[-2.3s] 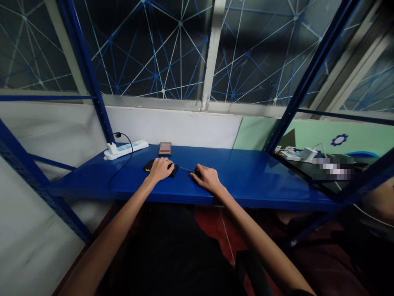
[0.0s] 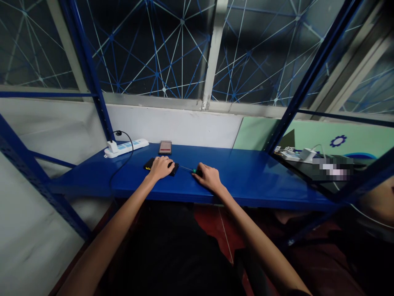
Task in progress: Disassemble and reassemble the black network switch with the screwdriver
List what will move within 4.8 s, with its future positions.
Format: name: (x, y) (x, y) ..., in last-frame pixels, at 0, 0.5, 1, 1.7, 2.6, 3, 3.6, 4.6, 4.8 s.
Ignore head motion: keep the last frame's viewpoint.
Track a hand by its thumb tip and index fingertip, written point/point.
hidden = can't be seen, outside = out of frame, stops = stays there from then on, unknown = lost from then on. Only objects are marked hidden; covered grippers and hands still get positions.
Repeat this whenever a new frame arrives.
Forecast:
green and black screwdriver: (195, 171) (194, 170) (195, 171) (195, 169) (199, 164) (194, 175) stops
left hand: (174, 163)/(173, 163) (173, 163)/(173, 163) (173, 163)/(173, 163) (179, 165)/(177, 160) (182, 159)/(183, 160) (170, 158)/(171, 156) (163, 158)/(162, 161) stops
right hand: (193, 173)/(198, 170) (193, 171)/(198, 171) (193, 173)/(198, 171) (193, 169)/(197, 171) (198, 164)/(202, 168) (193, 173)/(199, 176) (191, 175)/(197, 178) stops

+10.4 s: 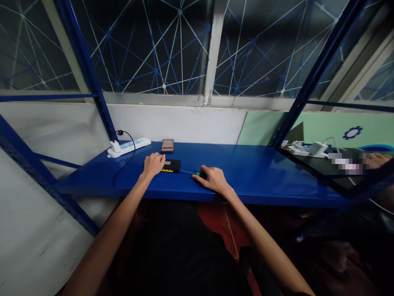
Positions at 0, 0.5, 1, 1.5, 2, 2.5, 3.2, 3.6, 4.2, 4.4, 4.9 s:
left hand: (164, 156)/(162, 161) (164, 156)/(163, 161) (164, 156)/(162, 161) (164, 156)/(163, 161) (164, 156)/(162, 161) (164, 155)/(163, 161) (164, 156)/(162, 161) (164, 156)/(162, 161) (164, 156)/(162, 161) (164, 156)/(162, 161) (180, 165)/(180, 162)

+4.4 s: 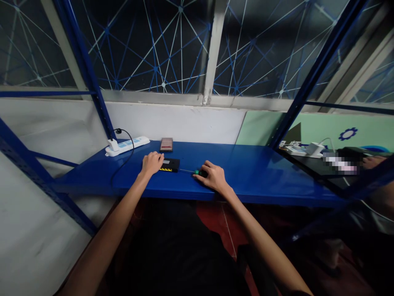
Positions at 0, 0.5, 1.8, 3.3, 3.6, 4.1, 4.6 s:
green and black screwdriver: (197, 172) (198, 170) (203, 165) (201, 169) (200, 171) stops
left hand: (163, 155)/(161, 160) (179, 164)/(179, 161) (172, 167)/(172, 161) (175, 160)/(178, 161) (174, 158)/(173, 160) (171, 156)/(168, 159) (171, 156)/(167, 160)
right hand: (194, 175)/(202, 173) (196, 171)/(203, 172) (200, 166)/(206, 170) (198, 170)/(203, 172) (198, 171)/(202, 173) stops

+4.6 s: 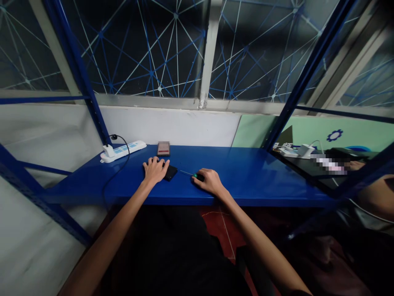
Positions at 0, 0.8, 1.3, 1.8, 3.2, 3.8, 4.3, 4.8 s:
right hand: (193, 177)/(198, 179) (191, 177)/(196, 178) (191, 177)/(196, 178) (192, 175)/(197, 178) (194, 174)/(200, 175) (195, 173)/(200, 174) (194, 175)/(200, 171) (194, 173)/(201, 174)

